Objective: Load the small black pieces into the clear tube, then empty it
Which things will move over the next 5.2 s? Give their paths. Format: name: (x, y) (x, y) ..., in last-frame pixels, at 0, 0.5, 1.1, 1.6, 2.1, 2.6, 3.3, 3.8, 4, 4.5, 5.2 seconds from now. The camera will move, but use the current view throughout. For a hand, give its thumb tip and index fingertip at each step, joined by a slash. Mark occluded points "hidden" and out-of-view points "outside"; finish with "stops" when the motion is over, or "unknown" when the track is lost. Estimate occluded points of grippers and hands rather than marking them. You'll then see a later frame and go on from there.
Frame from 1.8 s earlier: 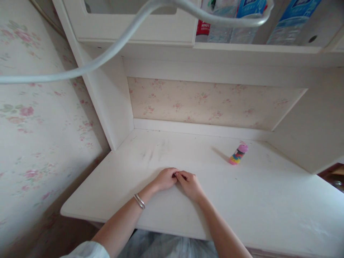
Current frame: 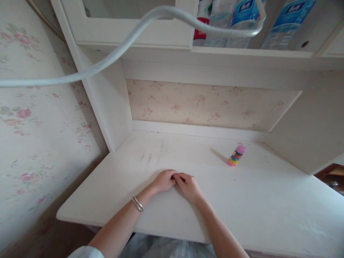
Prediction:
clear tube of colorful hair elastics: (236, 156) (236, 156) (236, 157) (182, 181) (180, 180) (181, 184) (177, 185) (183, 170) (183, 177) (183, 170) (186, 168)
pink tube cap with loop: (241, 149) (241, 149) (241, 150) (172, 164) (170, 165) (169, 170) (171, 166) (173, 164) (172, 167) (169, 168) (172, 169)
left hand: (174, 180)/(182, 179) (175, 180)/(181, 180) (178, 180)/(181, 178) (173, 164)/(175, 160) (174, 165)/(174, 168) (173, 166)/(171, 172) (170, 166)/(171, 173) (164, 158)/(171, 165) (173, 174)/(174, 158) (173, 164)/(173, 167) (177, 175)/(176, 167)
right hand: (176, 176)/(172, 178) (177, 175)/(173, 179) (230, 157)/(250, 156) (181, 182)/(174, 178) (177, 183)/(176, 182) (178, 184)/(174, 183) (174, 190)/(172, 188) (180, 176)/(178, 168) (185, 171)/(178, 173) (186, 172)/(187, 166) (192, 166)/(194, 162)

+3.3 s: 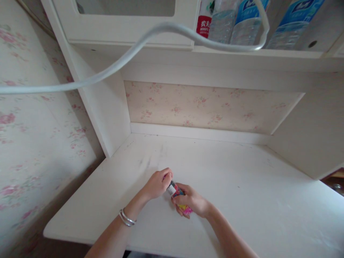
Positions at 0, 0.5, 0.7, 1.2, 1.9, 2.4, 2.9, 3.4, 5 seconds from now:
clear tube of colorful hair elastics: (178, 196) (185, 179) (186, 188) (185, 178) (188, 176) (185, 171) (184, 163) (180, 144) (168, 127)
pink tube cap with loop: (172, 174) (173, 171) (172, 175) (170, 176) (173, 177) (171, 174) (169, 171) (154, 157) (143, 162)
left hand: (171, 173)/(172, 181) (164, 165)/(171, 171) (173, 184)/(175, 165) (174, 171)/(173, 174) (178, 183)/(177, 174) (169, 168)/(172, 169) (170, 166)/(171, 175) (157, 156)/(155, 158) (164, 166)/(169, 167)
right hand: (174, 202)/(172, 199) (181, 184)/(179, 176) (187, 179)/(179, 180) (188, 180)/(189, 173) (194, 174)/(195, 168) (192, 169)/(194, 164) (190, 162)/(190, 157) (185, 146)/(184, 147) (166, 129)/(168, 129)

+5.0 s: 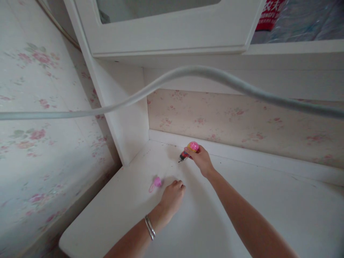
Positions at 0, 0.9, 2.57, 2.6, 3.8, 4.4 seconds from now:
bunch of black hair elastics: hidden (176, 164) (178, 174) (178, 174) (178, 176) (169, 168)
left hand: (180, 192)/(185, 194) (182, 173)/(177, 161) (171, 163)/(176, 163) (171, 163)/(176, 162) (171, 160)/(179, 160) (174, 161)/(181, 161)
right hand: (187, 149)/(189, 147) (197, 151)/(194, 153) (183, 150)/(184, 151) (183, 150)/(184, 151) (185, 153)/(184, 154) (185, 153)/(185, 154)

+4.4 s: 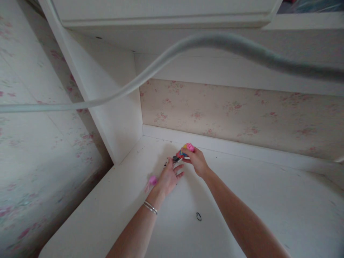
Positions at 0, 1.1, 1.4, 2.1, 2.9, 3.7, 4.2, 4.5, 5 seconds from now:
clear tube of colorful hair elastics: (183, 153) (184, 154) (185, 155) (185, 156) (188, 157) (189, 159) (191, 161) (189, 161) (192, 161)
left hand: (171, 158)/(178, 157) (171, 157)/(181, 157) (171, 158)/(182, 158) (172, 157)/(184, 159) (187, 173)/(186, 162) (189, 181)/(187, 166) (192, 184)/(193, 169) (191, 186)/(190, 170) (190, 179)/(191, 171)
right hand: (182, 149)/(182, 150) (182, 153)/(182, 153) (184, 152)/(183, 152) (183, 154)/(182, 154) (187, 155)/(185, 156) (189, 155)/(188, 156) (190, 157)/(189, 161) (187, 158)/(186, 160) (191, 157)/(190, 159)

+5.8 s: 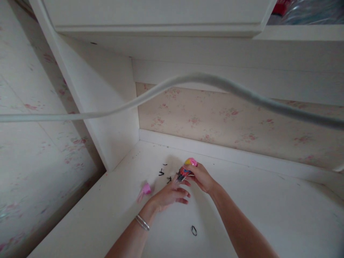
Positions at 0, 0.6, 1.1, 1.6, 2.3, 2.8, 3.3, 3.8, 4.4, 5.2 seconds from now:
clear tube of colorful hair elastics: (187, 169) (187, 168) (188, 166) (184, 167) (190, 168) (188, 168) (186, 172) (186, 173) (194, 171) (187, 175)
left hand: (189, 195)/(188, 177) (184, 184)/(186, 178) (183, 181)/(185, 175) (179, 174)/(176, 172) (173, 177)/(170, 169) (177, 174)/(175, 168) (183, 183)/(182, 175) (183, 186)/(183, 179) (182, 183)/(178, 176) (187, 191)/(186, 177)
right hand: (185, 167)/(184, 168) (186, 163)/(185, 165) (187, 161)/(187, 163) (185, 162)/(184, 163) (188, 168)/(192, 163) (192, 164)/(191, 164) (184, 170)/(182, 169) (186, 171)/(187, 169) (195, 168)/(194, 167) (185, 174)/(185, 172)

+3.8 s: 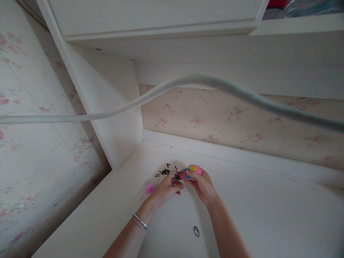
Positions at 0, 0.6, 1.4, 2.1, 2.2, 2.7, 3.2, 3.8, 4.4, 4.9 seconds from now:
clear tube of colorful hair elastics: (189, 173) (196, 171) (190, 175) (193, 173) (195, 173) (201, 166) (192, 171) (194, 174) (200, 171) (197, 168)
left hand: (185, 186)/(185, 178) (184, 183)/(181, 175) (189, 190)/(189, 177) (186, 183)/(184, 179) (185, 182)/(182, 179) (180, 178)/(179, 173) (184, 179)/(183, 170) (188, 186)/(188, 178) (180, 177)/(178, 173) (178, 175)/(180, 174)
right hand: (188, 171)/(189, 169) (197, 168)/(197, 167) (188, 173)/(188, 172) (193, 171)/(194, 169) (195, 170)/(196, 168) (198, 165)/(204, 161) (191, 168)/(194, 166) (194, 169)/(195, 168) (197, 167)/(201, 166) (194, 167)/(199, 162)

